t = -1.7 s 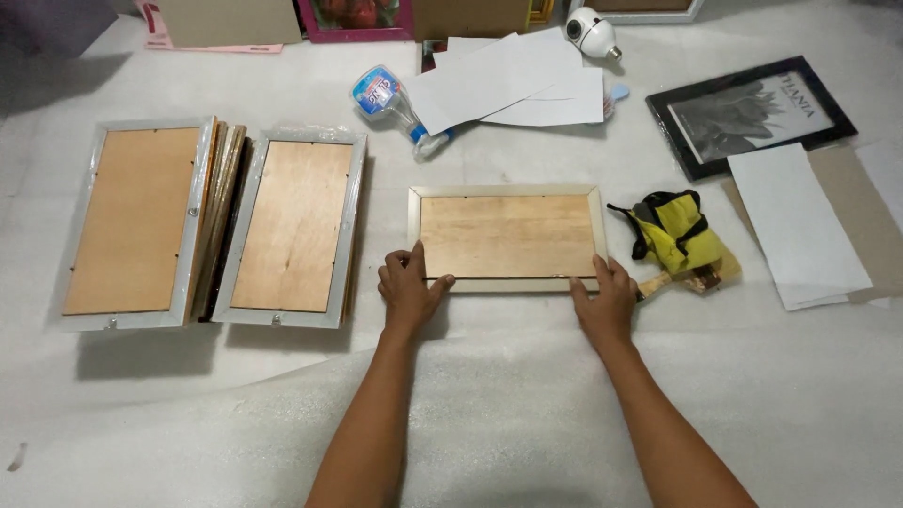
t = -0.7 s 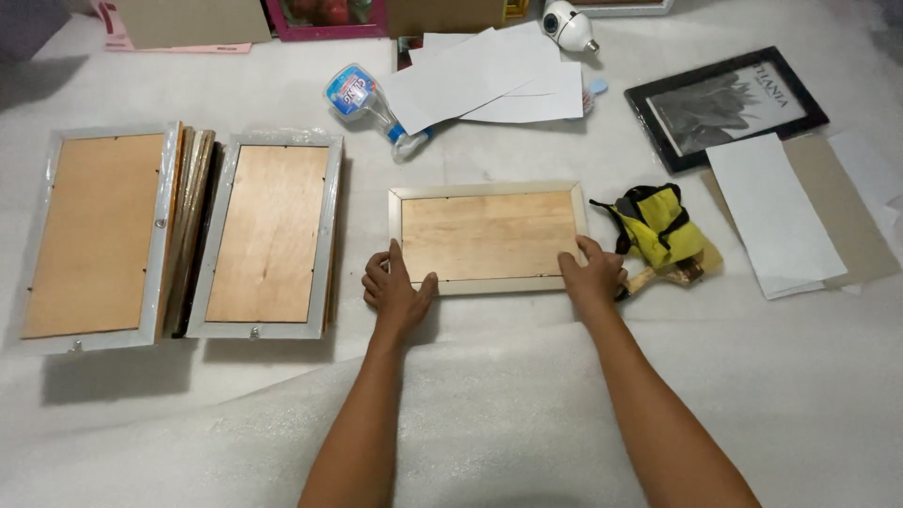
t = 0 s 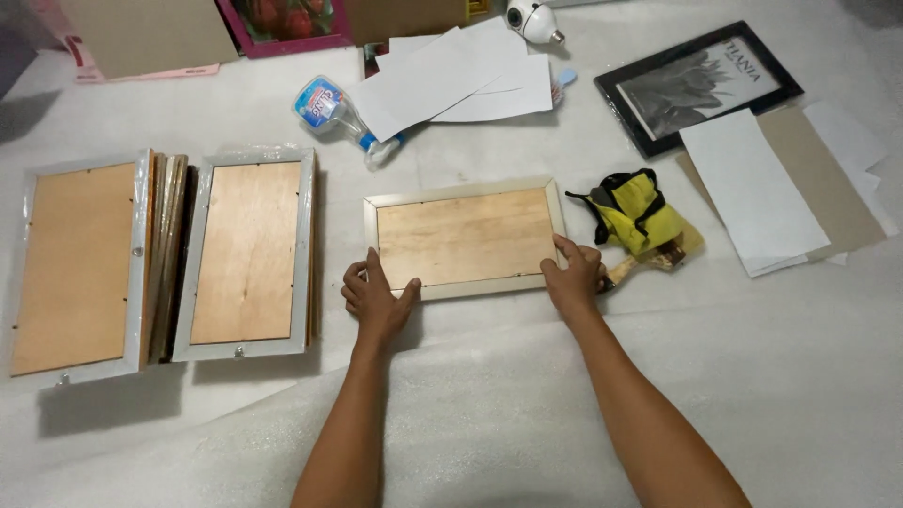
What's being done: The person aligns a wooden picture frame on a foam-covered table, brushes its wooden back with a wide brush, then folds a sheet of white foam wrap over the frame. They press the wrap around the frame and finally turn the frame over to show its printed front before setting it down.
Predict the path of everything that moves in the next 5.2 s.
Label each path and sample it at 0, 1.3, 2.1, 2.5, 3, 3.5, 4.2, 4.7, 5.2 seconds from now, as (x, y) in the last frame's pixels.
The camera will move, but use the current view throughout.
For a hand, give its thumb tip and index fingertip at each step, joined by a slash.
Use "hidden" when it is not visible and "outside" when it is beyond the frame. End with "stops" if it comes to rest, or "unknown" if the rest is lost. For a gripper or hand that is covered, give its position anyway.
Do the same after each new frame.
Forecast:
cream picture frame with wooden back: (466, 238) (460, 267) stops
left hand: (421, 280)/(376, 250) (547, 288)/(487, 244) (545, 284)/(484, 243) (551, 278)/(490, 248) (548, 277)/(488, 247) (553, 288)/(492, 244) (554, 285)/(491, 249) stops
right hand: (545, 265)/(551, 240) (554, 291)/(543, 275) (535, 273)/(549, 276) (536, 272)/(552, 279) (532, 271)/(548, 281) (548, 274)/(546, 277) (537, 282)/(552, 278) (535, 274)/(552, 279) (540, 281)/(552, 277)

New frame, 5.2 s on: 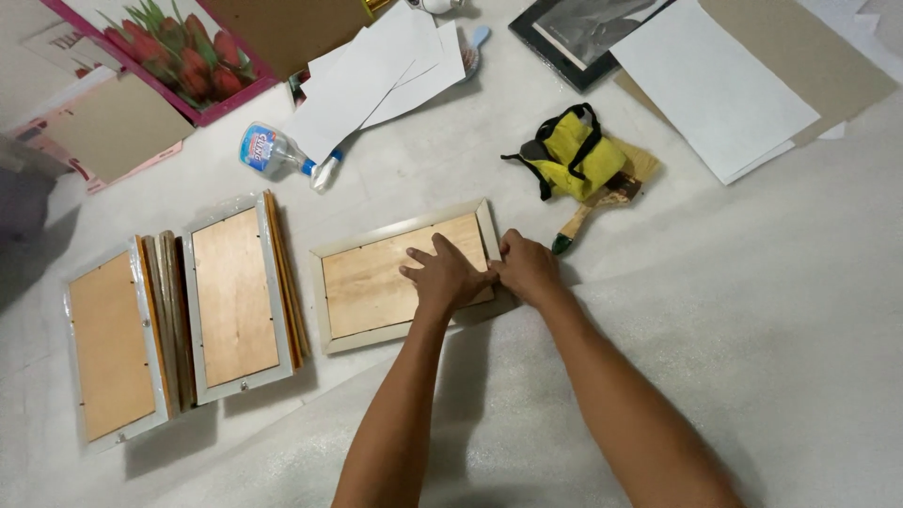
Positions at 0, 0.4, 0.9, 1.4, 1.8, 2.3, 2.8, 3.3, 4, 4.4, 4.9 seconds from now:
cream picture frame with wooden back: (406, 275) (409, 276) (407, 279) (406, 278) (420, 270) (419, 269) (432, 268) (434, 270) (425, 268) (427, 268) (433, 267)
yellow cloth with black trim: (573, 152) (573, 152) (573, 152) (573, 152) (573, 152) (573, 152) (565, 149) (380, 293) (524, 173) stops
left hand: (497, 264)/(439, 245) (495, 281)/(438, 240) (407, 258)/(385, 243) (344, 315)/(317, 317) (347, 312)/(340, 321) (367, 307)/(322, 283) (381, 315)/(333, 283) (380, 313)/(333, 280) (374, 307)/(326, 278) (374, 307)/(328, 278) (383, 311)/(333, 279)
right hand: (493, 265)/(506, 256) (496, 267)/(507, 256) (480, 278)/(504, 257) (471, 285)/(500, 245) (482, 270)/(513, 227) (483, 274)/(510, 222) (574, 186)/(600, 155) (417, 319)/(388, 304) (599, 234)/(597, 204) (563, 214)/(561, 210) (564, 207)/(569, 192)

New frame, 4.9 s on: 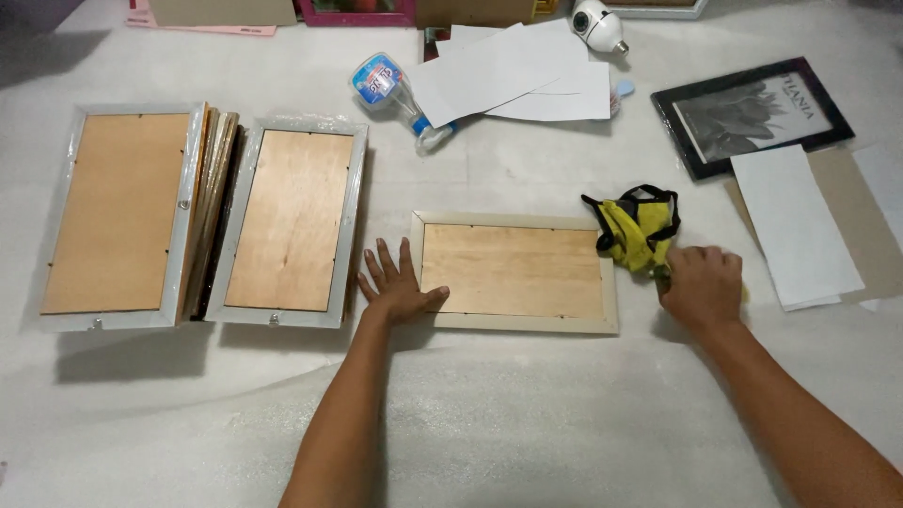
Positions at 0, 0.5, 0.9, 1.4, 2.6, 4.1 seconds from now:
cream picture frame with wooden back: (514, 272) (514, 274) (510, 278) (518, 277) (508, 260) (500, 255)
wide wooden paintbrush: (691, 282) (480, 303) (608, 258) (466, 244) (684, 285) hidden
white foam wrap sheet: (508, 423) (508, 423) (508, 423) (508, 423) (508, 423) (681, 399)
left hand: (449, 294)/(401, 242) (440, 272)/(403, 241) (434, 253)/(405, 242) (428, 248)/(404, 244) (451, 259)/(406, 238) (691, 496)/(714, 391)
right hand: (665, 271)/(674, 259) (489, 300)/(484, 291) (605, 253)/(610, 249) (472, 223)/(475, 225) (743, 297)/(729, 299) outside

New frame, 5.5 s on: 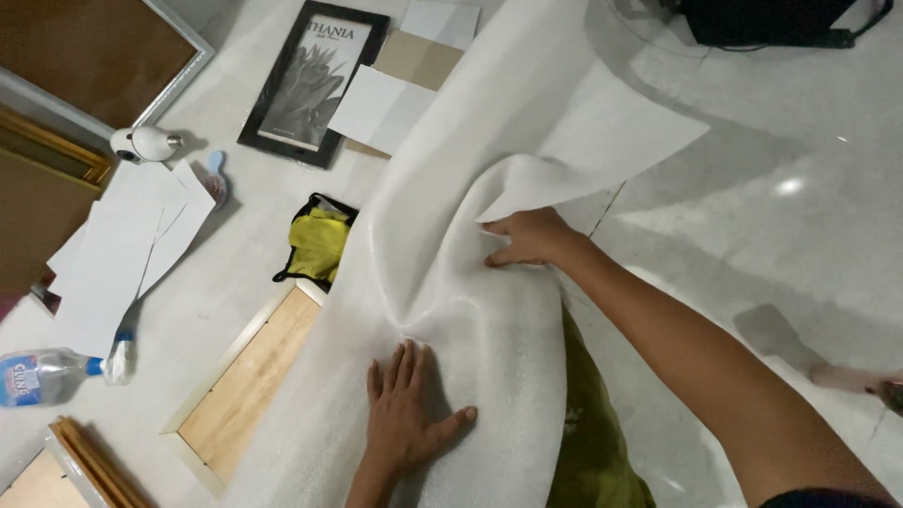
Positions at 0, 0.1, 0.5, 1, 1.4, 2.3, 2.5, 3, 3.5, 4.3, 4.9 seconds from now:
white foam wrap sheet: (437, 325) (436, 324) (429, 316) (410, 336) (389, 348) (377, 335) (383, 331) (406, 325) (433, 352) (448, 418) (377, 479)
left hand: (473, 413)/(423, 348) (472, 411)/(423, 348) (474, 414)/(427, 352) (508, 437)/(484, 363) (445, 426)/(458, 364) (426, 376)/(434, 338) (424, 367)/(436, 332) (480, 396)/(488, 367) (515, 440)/(519, 397) (541, 505)/(542, 486) (273, 456)/(247, 441)
right hand: (487, 271)/(485, 228) (485, 273)/(482, 234) (479, 271)/(476, 235) (504, 239)/(525, 225) (511, 227)/(528, 189) (473, 233)/(492, 225) (471, 229)/(491, 223) (525, 232)/(529, 223) (642, 215)/(642, 208) (513, 198)/(513, 121) (280, 410)/(302, 384)

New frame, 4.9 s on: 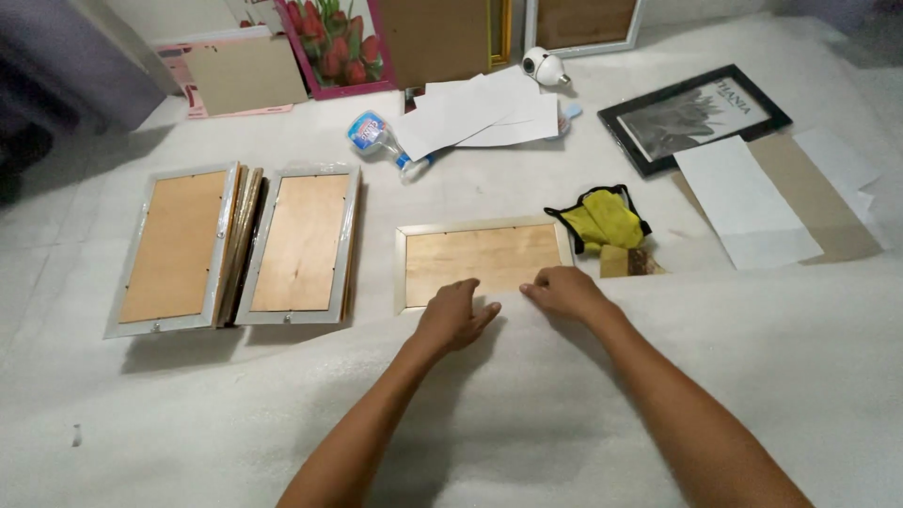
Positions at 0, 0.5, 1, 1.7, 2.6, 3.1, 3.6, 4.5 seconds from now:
white foam wrap sheet: (508, 395) (506, 426) (504, 428) (487, 403) stops
left hand: (495, 309)/(476, 285) (514, 359)/(486, 354) (485, 360)/(461, 349) (421, 292)/(398, 266) (424, 297)/(403, 275) stops
right hand: (525, 290)/(536, 291) (522, 322)/(538, 322) (526, 334)/(546, 328) (543, 298)/(564, 269) (541, 297)/(556, 272) (539, 294)/(557, 268) (536, 297)/(551, 273) (539, 301)/(542, 244)

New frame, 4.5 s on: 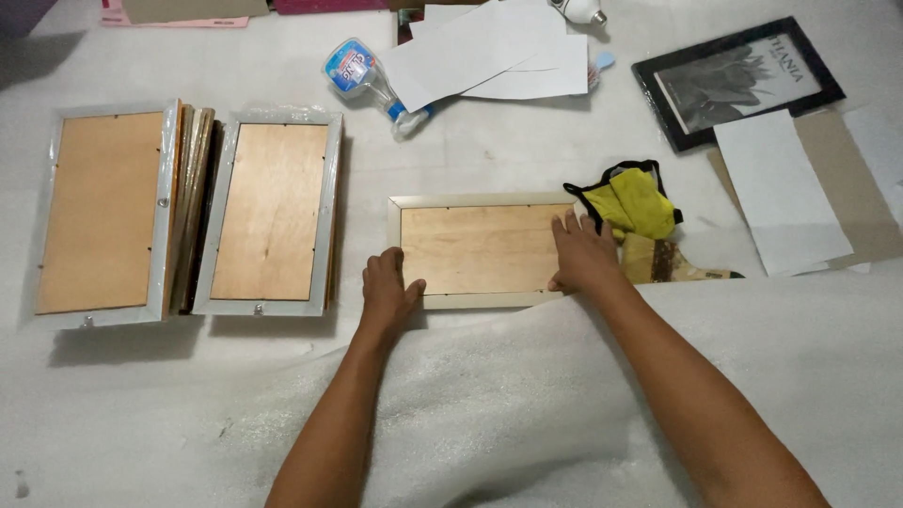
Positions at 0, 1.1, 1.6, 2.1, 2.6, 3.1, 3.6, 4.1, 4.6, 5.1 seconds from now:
wide wooden paintbrush: (669, 262) (669, 262) (669, 262) (669, 262) (669, 262) (679, 265) (662, 278) (633, 233) (438, 234) (438, 251)
left hand: (425, 285)/(400, 254) (421, 283)/(400, 256) (424, 282)/(401, 252) (424, 281)/(401, 250) (425, 281)/(401, 250) (424, 277)/(390, 249) (441, 318)/(378, 250) (443, 293)/(381, 253) (419, 275)/(384, 255) (419, 276)/(384, 257)
right hand: (550, 287)/(556, 222) (549, 286)/(558, 229) (551, 283)/(559, 244) (557, 282)/(582, 252) (557, 284)/(580, 251) (643, 256)/(648, 253) (685, 296)/(691, 279) (661, 260)/(645, 217) (464, 259)/(448, 233) (435, 238)/(447, 250)

